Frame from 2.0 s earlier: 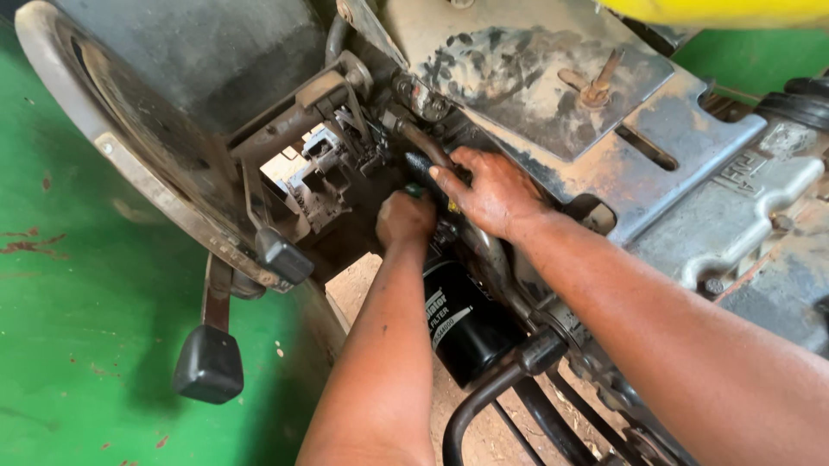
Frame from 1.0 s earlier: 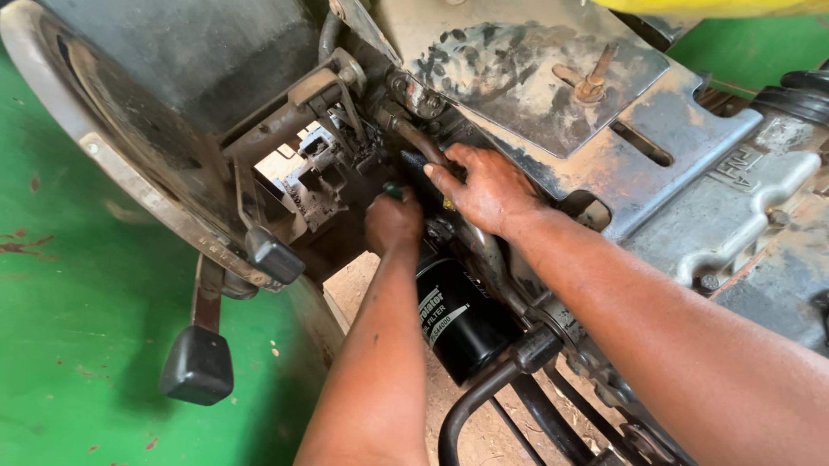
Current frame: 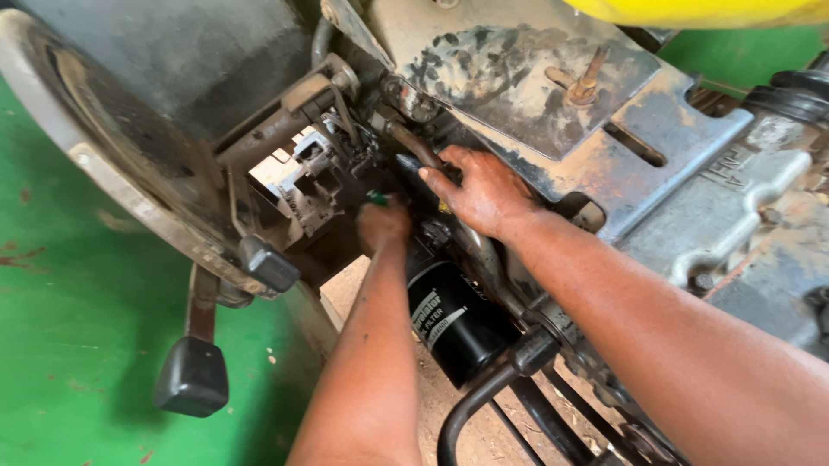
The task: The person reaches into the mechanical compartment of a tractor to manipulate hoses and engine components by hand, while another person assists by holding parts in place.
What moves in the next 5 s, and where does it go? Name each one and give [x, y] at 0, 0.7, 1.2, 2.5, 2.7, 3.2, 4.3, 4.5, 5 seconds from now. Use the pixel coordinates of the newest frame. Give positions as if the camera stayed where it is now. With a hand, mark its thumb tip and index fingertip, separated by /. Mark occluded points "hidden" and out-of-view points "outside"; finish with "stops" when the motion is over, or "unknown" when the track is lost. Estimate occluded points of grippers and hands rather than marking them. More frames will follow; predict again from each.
green-handled screwdriver: [378, 199] [362, 200] [372, 191] [412, 190] [365, 176] [393, 187] [386, 192] [394, 186] [370, 191]
left hand: [394, 193]/[388, 213] [376, 195]/[386, 213] [389, 184]/[392, 205] [422, 185]/[410, 203] [381, 167]/[387, 186] [407, 185]/[396, 201] [403, 182]/[395, 202] [415, 184]/[407, 205] [387, 181]/[395, 193]

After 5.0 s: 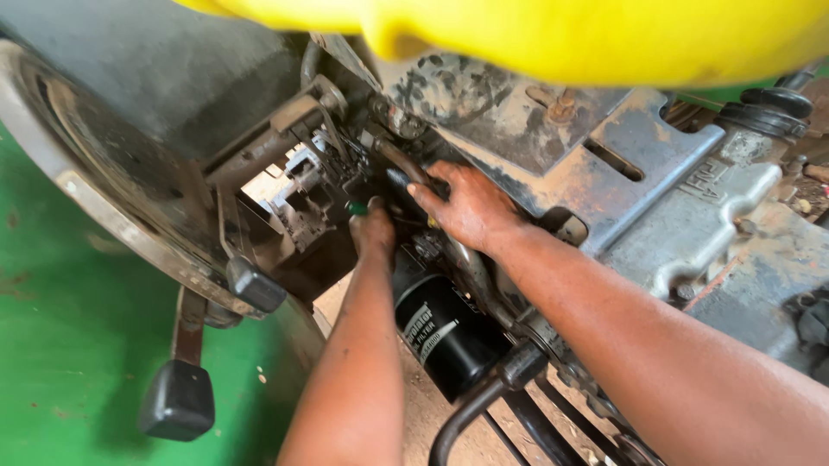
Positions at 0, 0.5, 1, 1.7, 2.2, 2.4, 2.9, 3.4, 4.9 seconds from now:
green-handled screwdriver: [359, 208] [371, 220] [369, 227] [397, 236] [418, 240] [416, 206] [758, 321] [795, 286] [705, 318]
dark cleaning rag: [812, 324] [812, 324] [812, 324] [812, 324] [812, 324] [812, 324] [812, 324] [748, 357] [459, 451]
left hand: [375, 199]/[384, 210] [389, 209]/[397, 222] [385, 211]/[385, 228] [412, 214]/[413, 223] [442, 249]/[432, 263] [434, 214]/[422, 218] [780, 408]/[711, 374] [765, 388]/[713, 347] [458, 317]/[438, 334]
right hand: [410, 192]/[432, 171] [410, 194]/[432, 171] [412, 192]/[431, 170] [413, 193]/[428, 162] [787, 242]/[770, 230] outside outside [779, 293]/[754, 303] outside/[440, 442]

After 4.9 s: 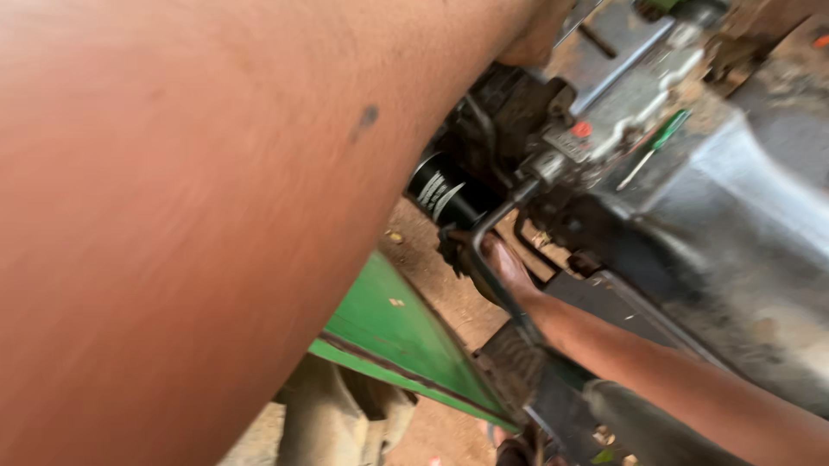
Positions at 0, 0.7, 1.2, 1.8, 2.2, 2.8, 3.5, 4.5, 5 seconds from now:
dark cleaning rag: [456, 251] [555, 234] [539, 326] [410, 127] [409, 165] [400, 173] [462, 198] [483, 168] [473, 169]
left hand: [535, 82]/[505, 109] [525, 145]/[501, 141] [516, 126]/[502, 111] [419, 122]/[417, 132] [414, 161]/[400, 159] [429, 159]/[389, 165] [474, 181]/[456, 150] [491, 186]/[484, 159] [487, 180]/[476, 153]
right hand: [459, 244]/[451, 236] [577, 236]/[570, 225] [534, 333]/[531, 280] [431, 125]/[434, 95] [442, 151]/[424, 97] [445, 162]/[441, 113] [445, 162]/[443, 113] [453, 154]/[457, 105] [454, 158]/[452, 107]

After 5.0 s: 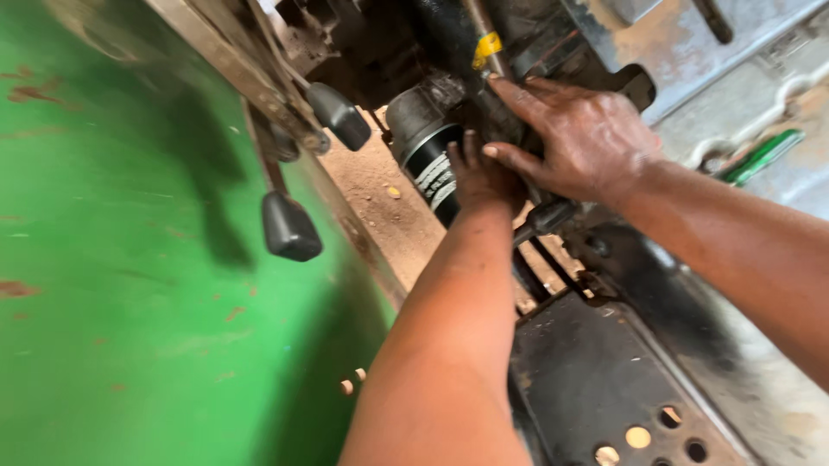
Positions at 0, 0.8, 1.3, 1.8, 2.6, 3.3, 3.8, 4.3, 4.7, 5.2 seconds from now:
dark cleaning rag: [499, 162] [488, 157] [431, 154] [446, 148] [446, 188] [488, 177] [477, 168] [446, 161] [474, 172] [475, 173]
left hand: [520, 181]/[507, 143] [512, 174]/[498, 171] [466, 163]/[455, 165] [459, 173]/[437, 169] [480, 199]/[459, 212] [509, 222]/[508, 191] [499, 195]/[473, 139] [494, 216]/[464, 184] [482, 190]/[462, 134] [498, 196]/[478, 143]
right hand: [486, 154]/[490, 73] [491, 141]/[490, 63] [479, 131]/[491, 48] [487, 133]/[507, 54] [492, 128]/[514, 46] [490, 122]/[516, 46] [495, 131]/[520, 54] stops

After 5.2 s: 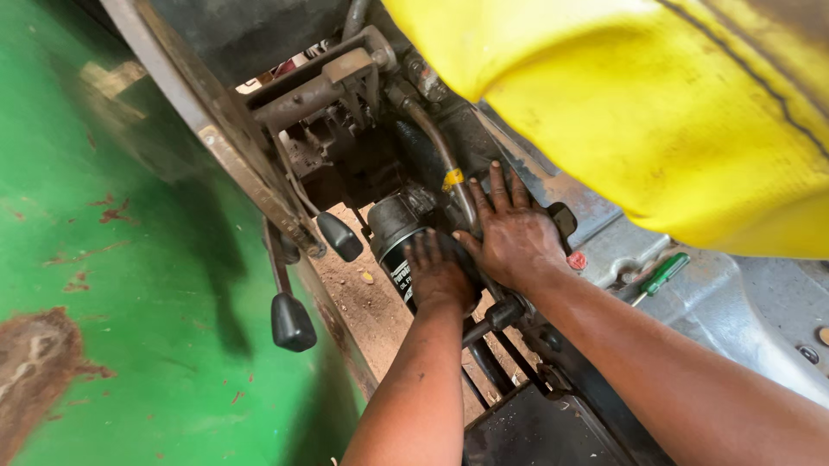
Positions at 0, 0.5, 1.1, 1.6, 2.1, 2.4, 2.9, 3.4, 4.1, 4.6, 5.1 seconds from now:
dark cleaning rag: [447, 256] [383, 265] [427, 243] [416, 273] [429, 261] [453, 257] [428, 261] [396, 301] [447, 251] [444, 252] [413, 243]
left hand: [466, 277]/[450, 232] [417, 243]/[362, 259] [456, 277]/[441, 233] [436, 268]/[440, 269] [458, 259]/[387, 243] [458, 289]/[447, 230] [430, 276]/[417, 266] [411, 295]/[393, 293] [463, 290]/[461, 253] [468, 283]/[465, 244] [447, 284]/[442, 250]

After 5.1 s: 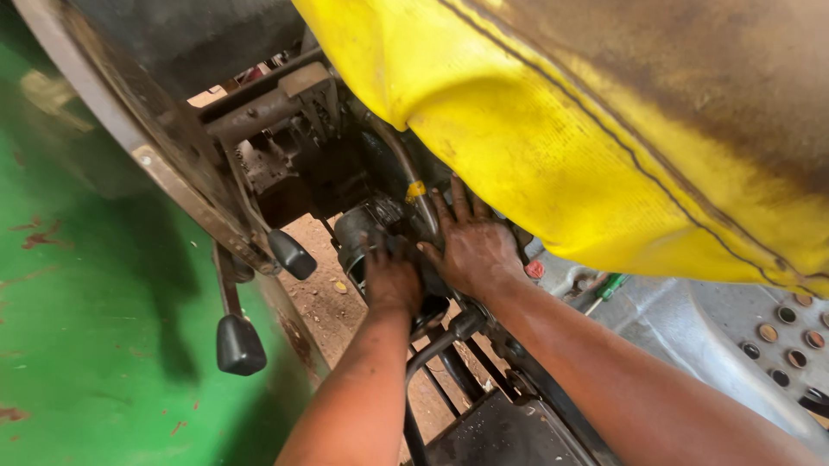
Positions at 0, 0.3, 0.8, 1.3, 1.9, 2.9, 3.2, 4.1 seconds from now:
dark cleaning rag: [386, 251] [365, 249] [356, 283] [355, 239] [374, 234] [356, 234] [356, 238] [389, 240]
left hand: [421, 292]/[417, 258] [373, 254]/[333, 243] [375, 292]/[363, 298] [363, 260]/[353, 260] [399, 251]/[352, 233] [366, 255]/[342, 253] [384, 256]/[384, 220] [426, 287]/[415, 253]

